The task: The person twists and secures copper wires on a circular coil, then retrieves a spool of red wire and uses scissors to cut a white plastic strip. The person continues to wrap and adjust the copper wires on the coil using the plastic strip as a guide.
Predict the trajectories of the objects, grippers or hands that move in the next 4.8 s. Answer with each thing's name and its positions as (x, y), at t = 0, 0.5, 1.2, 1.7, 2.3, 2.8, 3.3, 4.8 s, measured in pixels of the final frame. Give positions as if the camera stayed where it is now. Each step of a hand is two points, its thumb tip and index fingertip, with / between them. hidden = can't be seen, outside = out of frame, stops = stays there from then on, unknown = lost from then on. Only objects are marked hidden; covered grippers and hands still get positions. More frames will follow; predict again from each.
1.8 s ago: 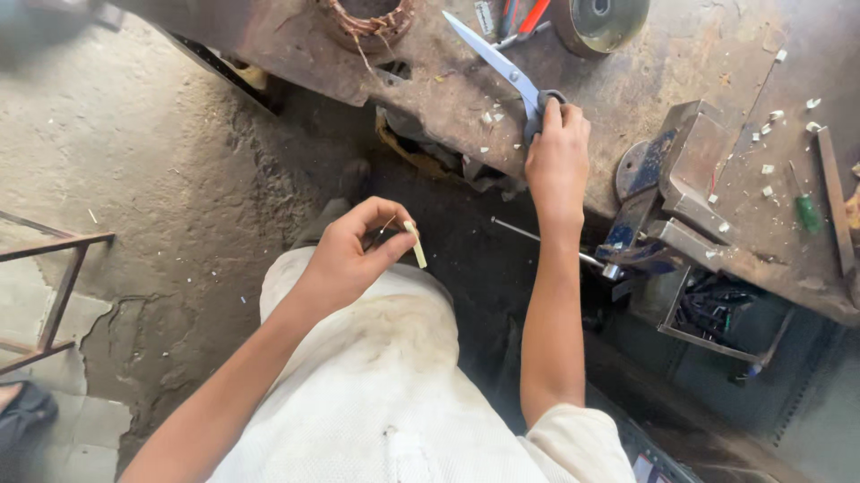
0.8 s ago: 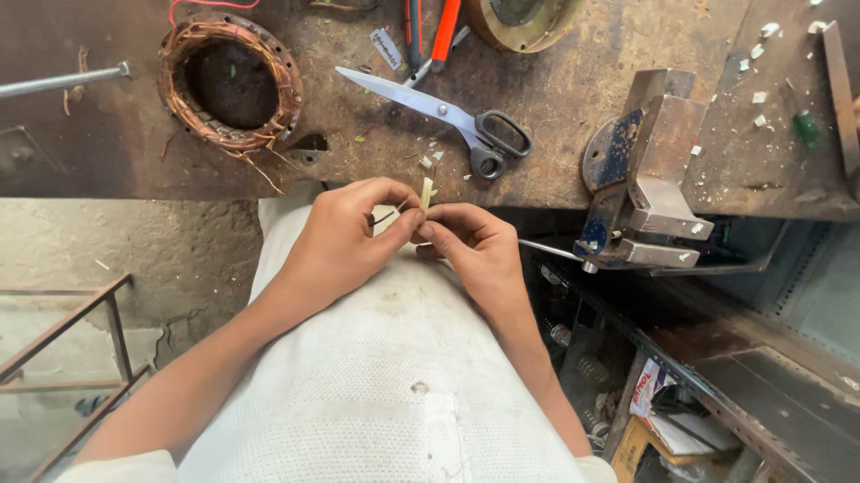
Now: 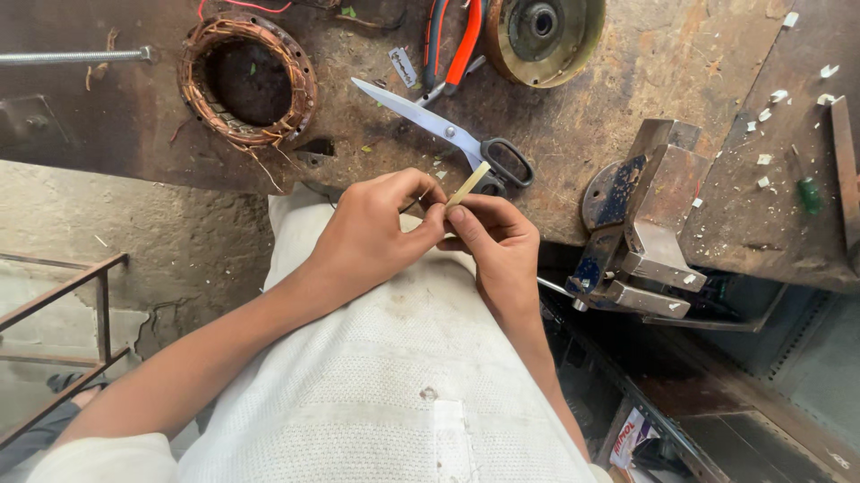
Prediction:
white insulating sleeve: (466, 186) (464, 213) (487, 139) (491, 130) (493, 213) (396, 295) (336, 314) hidden
short thin white sleeve piece: hidden (447, 221) (495, 155) (499, 148) stops
thin black lead wire: (415, 201) (415, 182) (414, 157) (405, 194) (427, 249) (332, 284) (278, 308) (417, 231)
left hand: (442, 212)/(433, 198) (428, 216)/(416, 195) (408, 169)/(428, 172) (395, 207)/(399, 200) (421, 256)/(409, 248) (321, 299)/(301, 288) (251, 329)/(231, 311) (426, 249)/(433, 225)
right hand: (457, 216)/(454, 203) (457, 233)/(456, 224) (496, 167)/(509, 157) (508, 155)/(510, 135) (460, 242)/(466, 225) (366, 295)/(378, 272) (309, 310)/(321, 291) (407, 222)/(418, 198)

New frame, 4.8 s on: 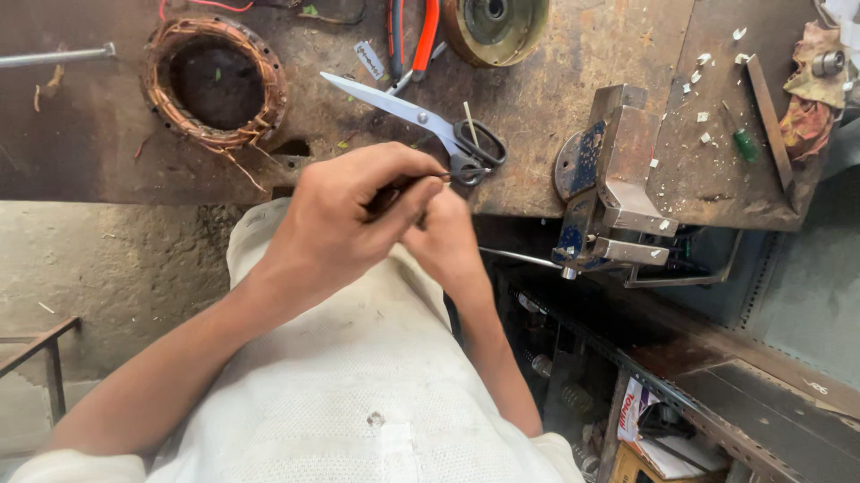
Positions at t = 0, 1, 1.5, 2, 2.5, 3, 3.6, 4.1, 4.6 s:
white insulating sleeve: hidden (530, 154) (512, 174) (475, 194) (492, 162) (569, 171) (281, 357) hidden hidden
thin black lead wire: (419, 180) (441, 171) (445, 177) (417, 201) (531, 168) (647, 164) (327, 305) (183, 159) (238, 139)
left hand: (430, 196)/(434, 172) (456, 176)/(446, 165) (462, 184)/(455, 162) (410, 217)/(403, 199) (460, 199)/(467, 121) (549, 173)/(517, 151) (317, 372)/(292, 316) (171, 167)/(168, 151) (215, 130)/(206, 102)
right hand: (396, 200)/(403, 175) (512, 166)/(525, 136) (492, 186)/(509, 164) (454, 204)/(468, 180) (490, 179)/(493, 143) (641, 189)/(639, 167) (370, 281)/(357, 267) (245, 147)/(242, 116) (259, 164)/(259, 160)

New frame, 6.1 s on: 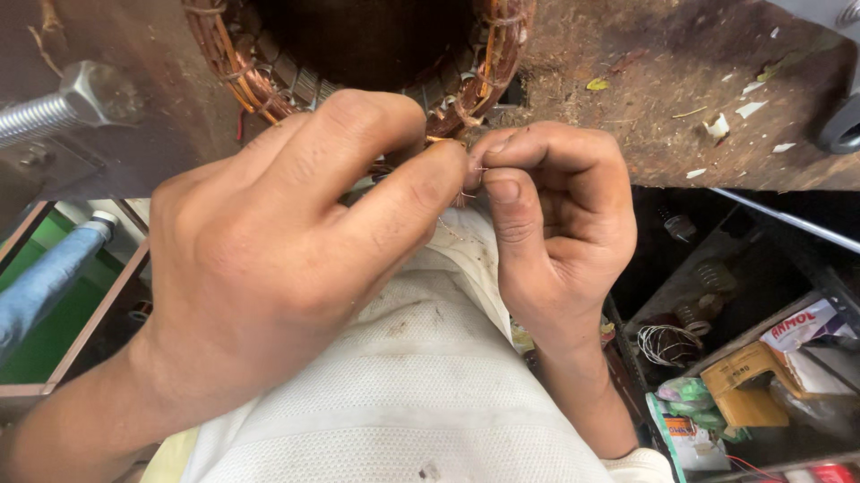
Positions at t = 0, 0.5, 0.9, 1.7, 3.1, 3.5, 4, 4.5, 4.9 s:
left hand: (433, 199)/(448, 157) (439, 196)/(454, 135) (406, 196)/(436, 144) (406, 178)/(416, 139) (394, 198)/(410, 141) (384, 214)/(402, 167) (399, 248)/(411, 213) (437, 229)/(448, 209) (472, 255)/(489, 241)
right hand: (497, 176)/(513, 164) (462, 187)/(553, 138) (455, 160)/(476, 152) (458, 177)/(487, 160) (473, 171)/(477, 164) (461, 179)/(482, 146) (460, 218)/(465, 222) (489, 254)/(491, 264) (494, 260)/(498, 264)

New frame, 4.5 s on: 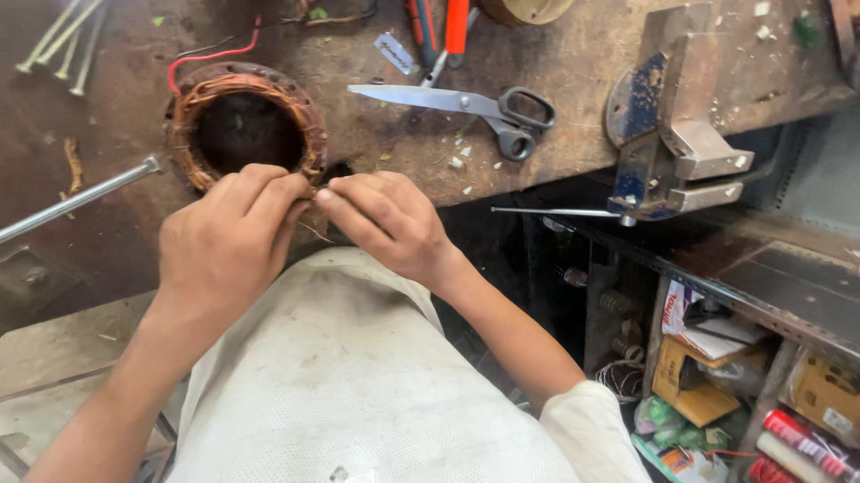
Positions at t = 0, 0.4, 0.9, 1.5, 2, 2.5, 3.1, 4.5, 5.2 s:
left hand: (302, 204)/(299, 186) (317, 203)/(317, 189) (286, 215)/(279, 188) (283, 215)/(280, 183) (287, 210)/(280, 185) (295, 202)/(282, 186) (295, 195)/(284, 193) stops
right hand: (334, 215)/(323, 200) (337, 216)/(328, 202) (316, 213)/(319, 178) (338, 198)/(330, 181) (326, 205)/(329, 199) (312, 198)/(313, 176) (313, 199)/(319, 191) (313, 192)/(323, 180) (326, 191)/(331, 193)

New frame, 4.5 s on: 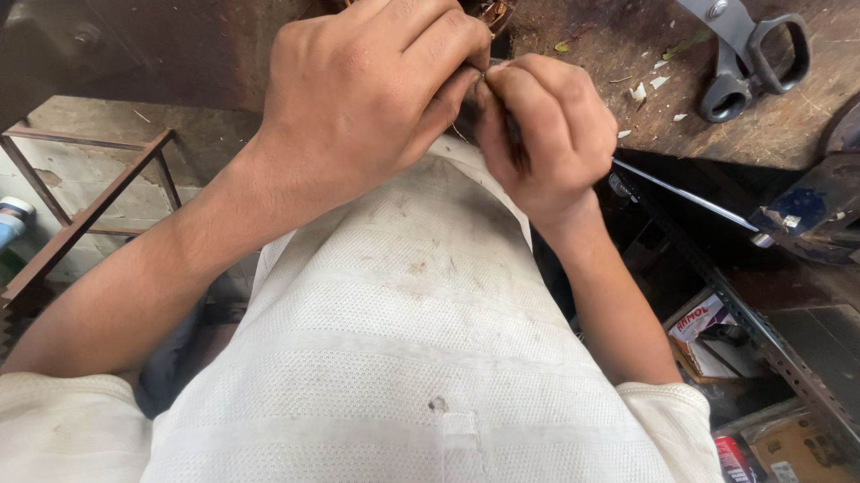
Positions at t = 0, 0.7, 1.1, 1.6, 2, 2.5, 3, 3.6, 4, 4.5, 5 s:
left hand: (463, 63)/(457, 58) (467, 56)/(461, 50) (462, 71)/(463, 50) (460, 64)/(459, 51) (462, 70)/(467, 48) (476, 72)/(471, 46) (470, 65)/(468, 36) (465, 66)/(465, 45) (465, 72)/(483, 39) (476, 63)/(476, 39) (470, 64)/(483, 32)
right hand: (485, 67)/(506, 52) (499, 71)/(493, 74) (492, 78)/(512, 54) (518, 86)/(515, 79) (499, 79)/(488, 79) (483, 79)/(502, 66) (494, 91)/(519, 74) (503, 90)/(526, 67) (508, 92)/(492, 93) (496, 67)/(513, 66) (496, 90)/(513, 66)

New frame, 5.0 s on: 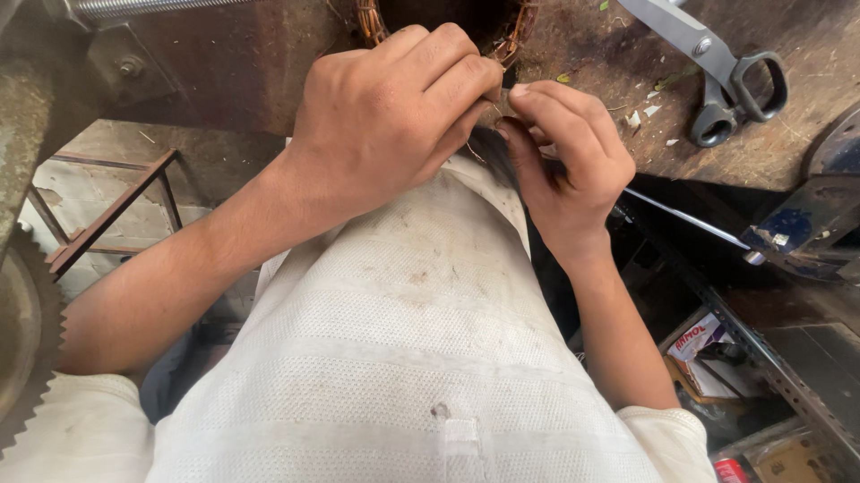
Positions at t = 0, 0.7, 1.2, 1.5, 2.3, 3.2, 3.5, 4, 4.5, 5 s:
white insulating sleeve: hidden hidden hidden hidden hidden (525, 147) (538, 136) (526, 119) stops
thin black lead wire: hidden (499, 105) (502, 103) (503, 103) (491, 102) (518, 119) (511, 113) (502, 104) (527, 128) (552, 152)
left hand: (482, 95)/(495, 69) (485, 105)/(492, 76) (484, 117)/(492, 83) (490, 104)/(490, 81) (482, 139)/(479, 102) (490, 112)/(493, 96) (489, 97)/(502, 87) (476, 102)/(499, 84) (481, 100)/(496, 82) (494, 104)/(483, 83)
right hand: (502, 118)/(519, 97) (497, 110)/(515, 100) (498, 108)/(513, 102) (502, 132)/(522, 95) (506, 123)/(502, 101) (499, 177)/(542, 116) (549, 153)/(560, 142) (515, 125)/(535, 107) (508, 117)/(527, 106) (501, 110)/(525, 106)

